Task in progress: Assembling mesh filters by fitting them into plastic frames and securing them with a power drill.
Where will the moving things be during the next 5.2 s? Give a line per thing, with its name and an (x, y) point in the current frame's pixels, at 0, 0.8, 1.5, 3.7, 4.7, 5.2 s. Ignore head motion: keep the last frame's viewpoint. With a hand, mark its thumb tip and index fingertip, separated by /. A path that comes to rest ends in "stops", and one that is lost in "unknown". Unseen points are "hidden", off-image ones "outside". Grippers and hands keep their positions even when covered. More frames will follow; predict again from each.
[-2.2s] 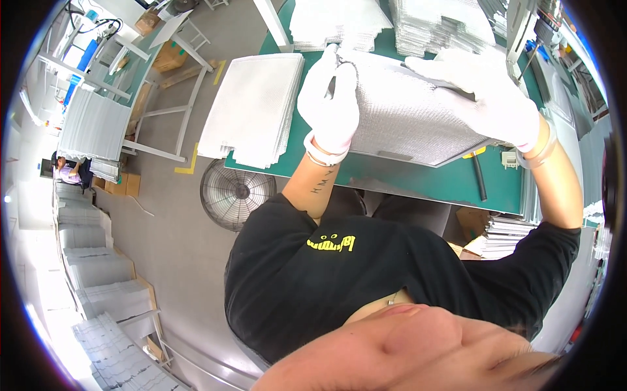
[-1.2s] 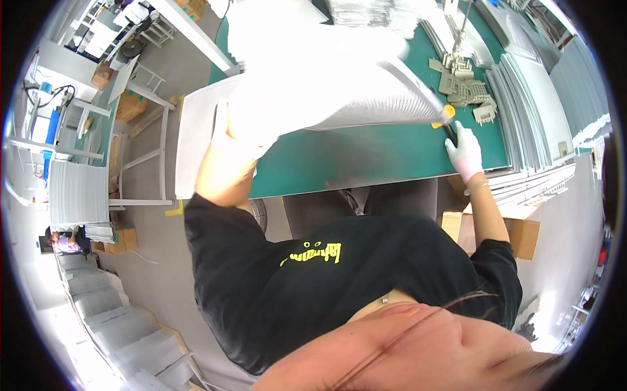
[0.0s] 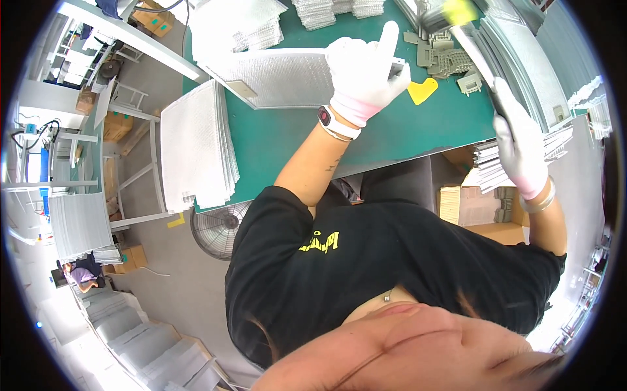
framed metal mesh filter: (294, 78) (293, 74) (292, 67) (389, 196) (404, 201) (399, 200)
small mallet with black handle: (482, 64) (431, 105) stops
orange and black power drill: hidden hidden hidden (433, 39) (403, 37) (423, 16)
left hand: (405, 64)/(390, 25) (404, 61)/(388, 67) (405, 63)/(398, 63) (374, 169)/(356, 168) (382, 184)/(383, 167) (376, 178)/(367, 163)

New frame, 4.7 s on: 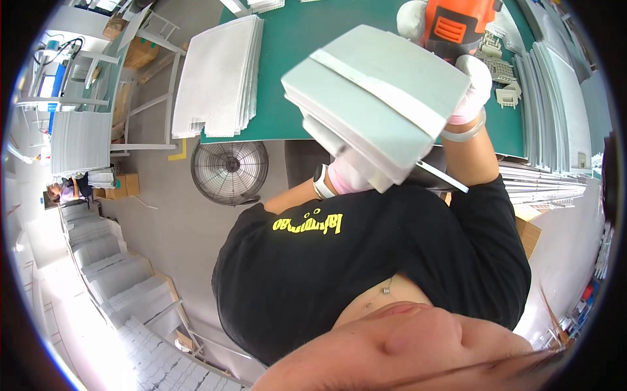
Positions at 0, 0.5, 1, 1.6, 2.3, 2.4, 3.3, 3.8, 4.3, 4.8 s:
framed metal mesh filter: (423, 176) (420, 170) (405, 152) (563, 109) (571, 104) stops
orange and black power drill: (458, 22) (481, 11) hidden hidden hidden hidden hidden hidden hidden hidden
notched metal mesh sheet: (214, 78) (214, 78) (214, 78) (214, 78) (213, 36) (316, 52) (357, 72) stops
notched metal mesh sheet: hidden hidden hidden hidden hidden hidden outside outside outside (320, 41)
left hand: (399, 159)/(404, 142) (395, 150)/(391, 132) (398, 121)/(393, 99) (234, 123)/(202, 118) (222, 124)/(205, 103) (334, 132)/(309, 105) outside outside outside (296, 97)/(271, 72)
right hand: (463, 58)/(390, 29) (511, 18)/outside unknown

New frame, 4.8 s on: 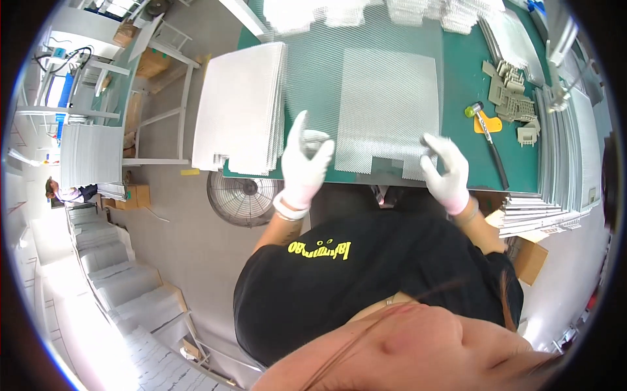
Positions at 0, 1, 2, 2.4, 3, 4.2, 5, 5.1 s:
notched metal mesh sheet: (362, 88) (389, 113) (406, 104) (406, 104) (406, 104) hidden hidden hidden
notched metal mesh sheet: hidden hidden hidden outside outside (391, 102) stops
left hand: (330, 140)/(303, 110) (355, 149)/(339, 121) (380, 110)/(365, 75) outside outside (363, 132)/(336, 105) (360, 135)/(331, 103) (360, 128)/(338, 91)
right hand: (426, 154)/(426, 134) (427, 166)/(430, 149) (500, 4)/outside outside outside (431, 134)/(446, 111) (434, 133)/(441, 115) (425, 100)/(429, 80)

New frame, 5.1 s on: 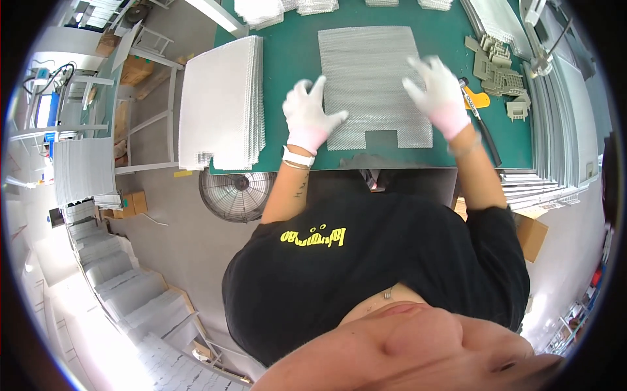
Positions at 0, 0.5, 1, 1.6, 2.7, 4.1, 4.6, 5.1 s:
notched metal mesh sheet: hidden outside outside outside (373, 91) (378, 85) stops
left hand: (343, 113)/(318, 76) (257, 4)/(239, 9) (276, 3)/(263, 3) (246, 6)/(248, 0) (339, 143)/(317, 118) (342, 122)/(313, 97) (343, 112)/(330, 84) (345, 122)/(330, 93)
right hand: (408, 79)/(411, 58) outside outside outside (428, 153)/(434, 124) (420, 127)/(426, 108) (489, 26)/(502, 28) (489, 25)/(498, 31)

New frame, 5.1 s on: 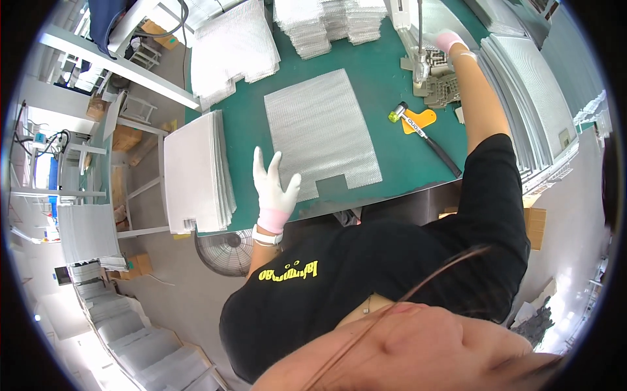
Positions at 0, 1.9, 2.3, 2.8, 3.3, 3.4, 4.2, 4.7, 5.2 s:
notched metal mesh sheet: (436, 22) (426, 15) (417, 14) (351, 52) (313, 136) (316, 137) (319, 136) (319, 133) (327, 156)
left hand: (297, 176)/(278, 154) (302, 197)/(285, 175) (305, 196)/(288, 174) (362, 152)/(361, 126) (297, 182)/(274, 162) (301, 183)/(273, 161) (308, 170)/(283, 151) (307, 169)/(284, 148) (313, 190)/(304, 161)
right hand: (423, 35)/(436, 36) (419, 32)/(436, 25) (439, 1)/(463, 0) (382, 124)/(426, 81) (385, 171)/(393, 126) (378, 173)/(384, 134) (368, 160)/(370, 135) (368, 160)/(370, 139) (425, 86)/(416, 74)

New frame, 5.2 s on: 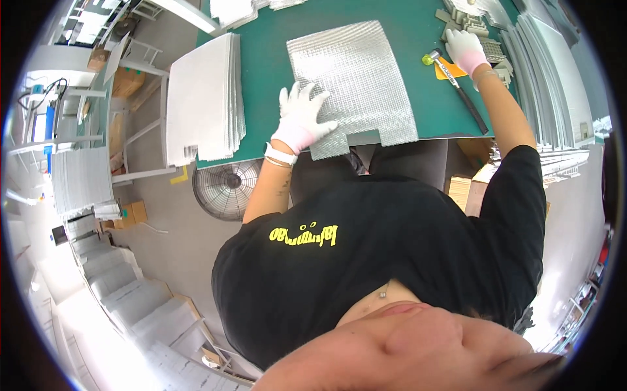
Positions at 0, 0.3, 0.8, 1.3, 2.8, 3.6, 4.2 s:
notched metal mesh sheet: (353, 88) (350, 97) (350, 97) (350, 97) (350, 97) (354, 101) (366, 114)
gray plastic latch piece: (457, 31) (458, 21) (370, 159) (363, 159) (362, 159) (383, 151) (404, 170)
left hand: (332, 123)/(326, 92) (361, 178)/(362, 175) (340, 148)/(350, 149) (356, 154)/(364, 158) (353, 155)/(362, 156) (384, 129)/(395, 102) (399, 154)/(409, 132)
right hand: (456, 43)/(448, 31) (460, 34)/(460, 22) (377, 159)/(370, 157) (388, 145)/(383, 151) (386, 146)/(381, 153) (392, 149)/(379, 147) (408, 155)/(403, 152)

